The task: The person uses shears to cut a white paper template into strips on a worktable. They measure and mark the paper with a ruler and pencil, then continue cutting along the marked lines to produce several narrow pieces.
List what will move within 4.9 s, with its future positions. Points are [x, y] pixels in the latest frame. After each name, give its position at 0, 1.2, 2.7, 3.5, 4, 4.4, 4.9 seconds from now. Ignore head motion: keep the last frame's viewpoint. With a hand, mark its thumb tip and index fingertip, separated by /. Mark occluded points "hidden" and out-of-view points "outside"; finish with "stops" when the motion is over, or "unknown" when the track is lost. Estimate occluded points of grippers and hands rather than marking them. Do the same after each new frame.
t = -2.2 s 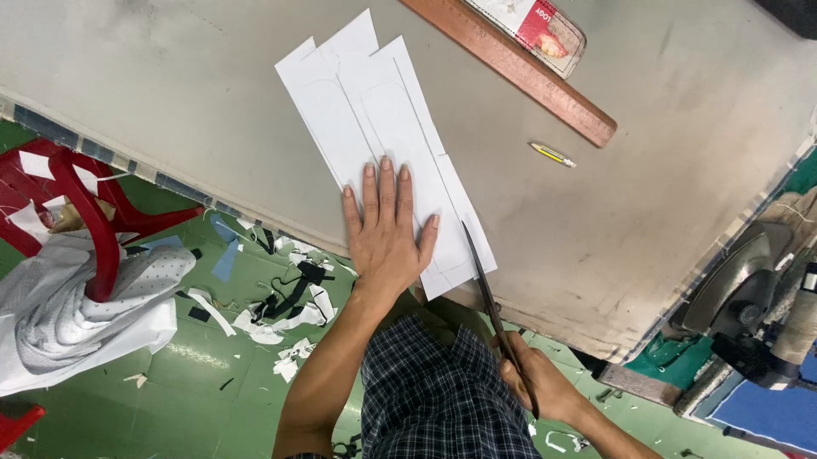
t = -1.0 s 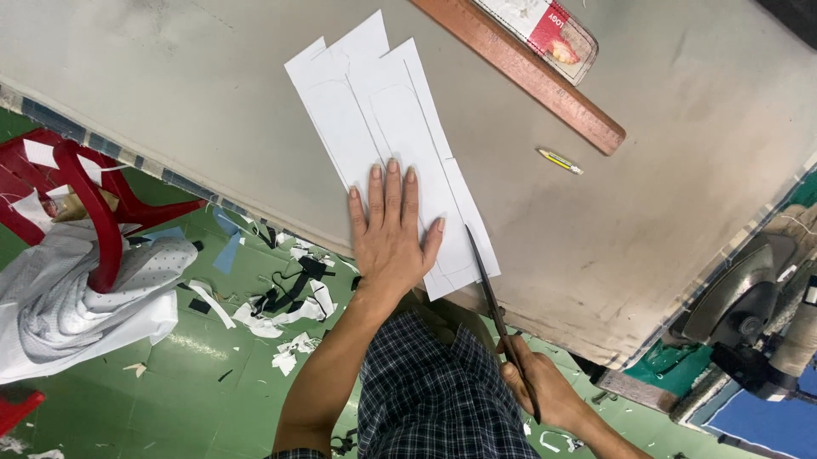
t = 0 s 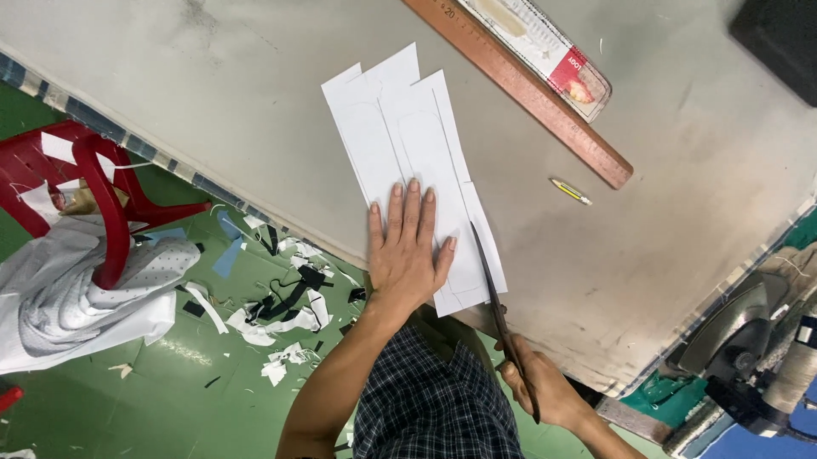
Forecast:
large dark metal shears: [498, 310] [491, 284] [490, 284] [480, 246] [481, 244] [473, 211] [466, 181]
white paper template: [426, 181] [423, 176] [423, 165] [419, 163] [419, 163] [417, 159] [420, 168]
left hand: [453, 237]/[432, 189] [451, 237]/[424, 187] [433, 163]/[423, 108] [430, 163]/[421, 108] [430, 164]/[413, 106] stops
right hand: [502, 366]/[493, 347] [492, 336]/[491, 331] [490, 332]/[491, 340] [474, 294]/[470, 291] [480, 296]/[476, 295] [465, 262]/[470, 266] [462, 224]/[467, 238]

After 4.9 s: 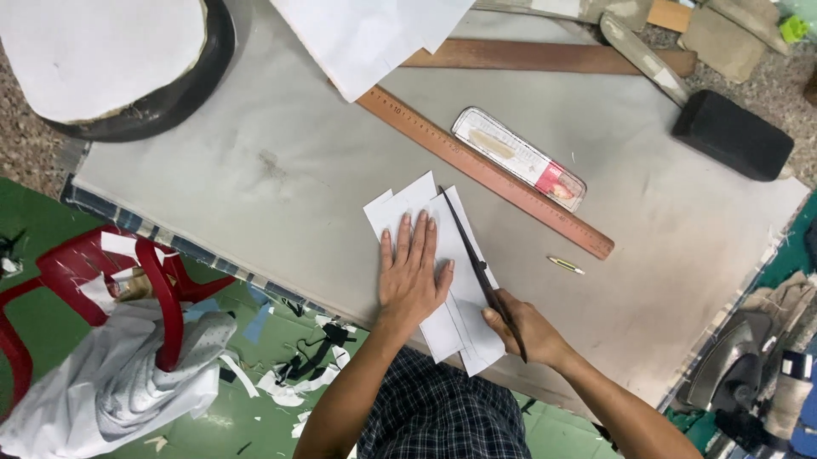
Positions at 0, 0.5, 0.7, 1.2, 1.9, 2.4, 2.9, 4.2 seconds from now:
large dark metal shears: [481, 268] [572, 348] [586, 379] [581, 412] [526, 410] [538, 403] [528, 426] [498, 400]
left hand: [452, 263]/[434, 220] [458, 263]/[435, 215] [552, 376]/[537, 327] [494, 351]/[475, 305] [453, 306]/[440, 272] [458, 286]/[441, 235] [451, 320]/[421, 277] [445, 311]/[417, 272]
right hand: [482, 306]/[487, 313] [551, 394]/[547, 384] [568, 426]/[559, 410] [563, 451]/[558, 443] outside/[528, 446] [536, 454]/[533, 442] outside/[531, 456] [508, 451]/[498, 439]

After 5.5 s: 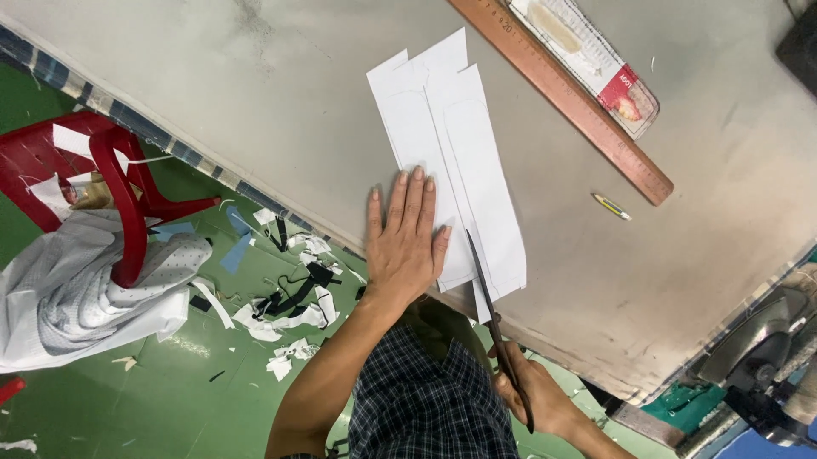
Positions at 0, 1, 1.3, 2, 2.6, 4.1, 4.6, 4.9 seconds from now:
large dark metal shears: [493, 321] [494, 322] [495, 322] [496, 313] [488, 292] [481, 266] [478, 251] [478, 252]
white paper template: [472, 182] [472, 179] [473, 180] [474, 181] [476, 177] [473, 173] [470, 167] [471, 165]
left hand: [449, 226]/[430, 178] [449, 225]/[431, 177] [448, 225]/[431, 176] [448, 225]/[432, 175] [434, 178]/[410, 124] [424, 152]/[408, 95] stops
right hand: [491, 376]/[487, 363] [496, 373]/[490, 368] [494, 372]/[491, 368] [501, 365]/[492, 357] [488, 348]/[488, 344] [481, 322]/[475, 315] [473, 305]/[473, 307] [475, 303]/[478, 313]

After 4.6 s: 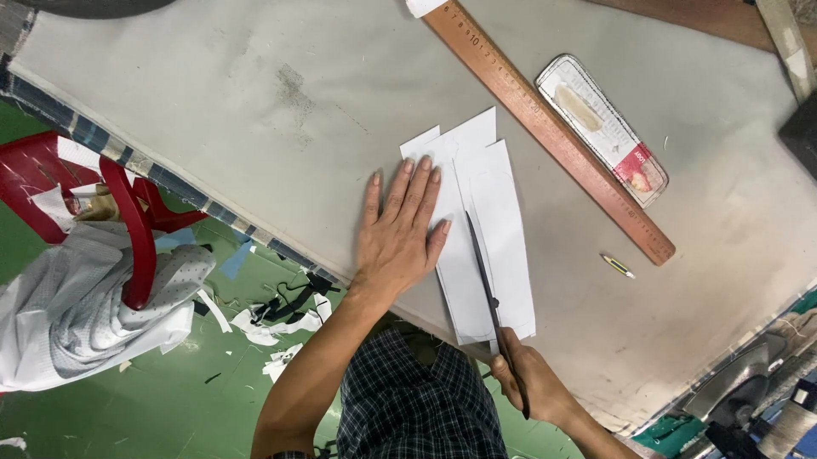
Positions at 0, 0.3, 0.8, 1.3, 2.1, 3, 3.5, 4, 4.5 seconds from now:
large dark metal shears: [493, 303] [492, 304] [488, 285] [485, 273] [479, 234] [594, 402] [575, 416] [582, 395] [614, 392]
white paper template: [495, 240] [497, 239] [496, 239] [496, 238] [496, 233] [540, 255] [547, 273] [553, 277] [529, 262]
left hand: [451, 221]/[438, 167] [450, 220]/[439, 167] [450, 220]/[438, 167] [449, 219]/[438, 166] [452, 223]/[439, 166] [559, 335]/[582, 288] [571, 350]/[601, 309] [569, 351]/[598, 313] [540, 296]/[557, 254]
right hand: [489, 360]/[486, 355] [490, 357]/[491, 361] [486, 341]/[488, 343] [483, 327]/[485, 333] [478, 281]/[478, 290] [559, 439]/[553, 423] [566, 458]/[528, 428] [558, 420]/[530, 421] [566, 408]/[569, 400]

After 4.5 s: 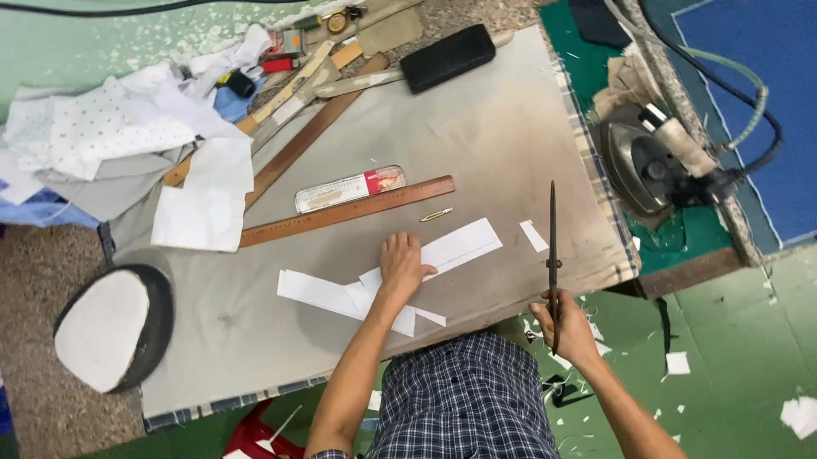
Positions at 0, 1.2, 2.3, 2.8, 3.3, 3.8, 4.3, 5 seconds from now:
large dark metal shears: [553, 264] [495, 157] [542, 228] [509, 142] stops
white paper template: [434, 258] [420, 260] [406, 274] [412, 272] [413, 286] stops
straight wooden ruler with markings: [342, 212] [342, 212] [342, 212] [342, 212] [344, 214] [341, 224] [402, 286] [409, 292]
short yellow pencil: [437, 214] [437, 214] [437, 214] [433, 215] [440, 246] [540, 274] [514, 275] [526, 270]
left hand: [435, 271]/[416, 243] [454, 273]/[425, 257] [445, 286]/[424, 259] [413, 292]/[382, 275] [336, 244]/[327, 220] [335, 236]/[334, 225] [410, 309]/[397, 286] [378, 303]/[330, 301]
right hand: [532, 308]/[542, 300] [502, 196]/[515, 167] [531, 281]/[551, 267] [447, 228]/[439, 209] [450, 251]/[441, 245] [534, 290]/[526, 282] [496, 297]/[499, 274] [508, 285]/[510, 270]

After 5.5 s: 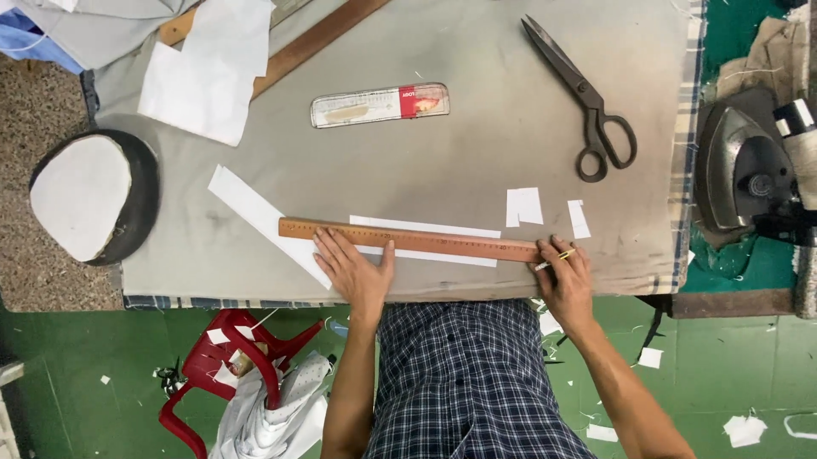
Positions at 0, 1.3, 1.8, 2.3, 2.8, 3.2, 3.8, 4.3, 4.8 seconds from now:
straight wooden ruler with markings: [412, 241] [413, 241] [413, 237] [408, 238] [409, 238] [407, 237] [405, 238] [381, 244] [374, 248]
short yellow pencil: [557, 259] [558, 260] [558, 247] [559, 247] [560, 248] [558, 247] [506, 219] [477, 227] hidden
right hand: [536, 262]/[541, 251] [536, 263]/[542, 248] [534, 263]/[539, 244] [538, 260]/[542, 246] [538, 260]/[541, 247] [536, 261]/[540, 247] [503, 226]/[501, 218] [480, 234]/[482, 230] [341, 217]/[345, 214]

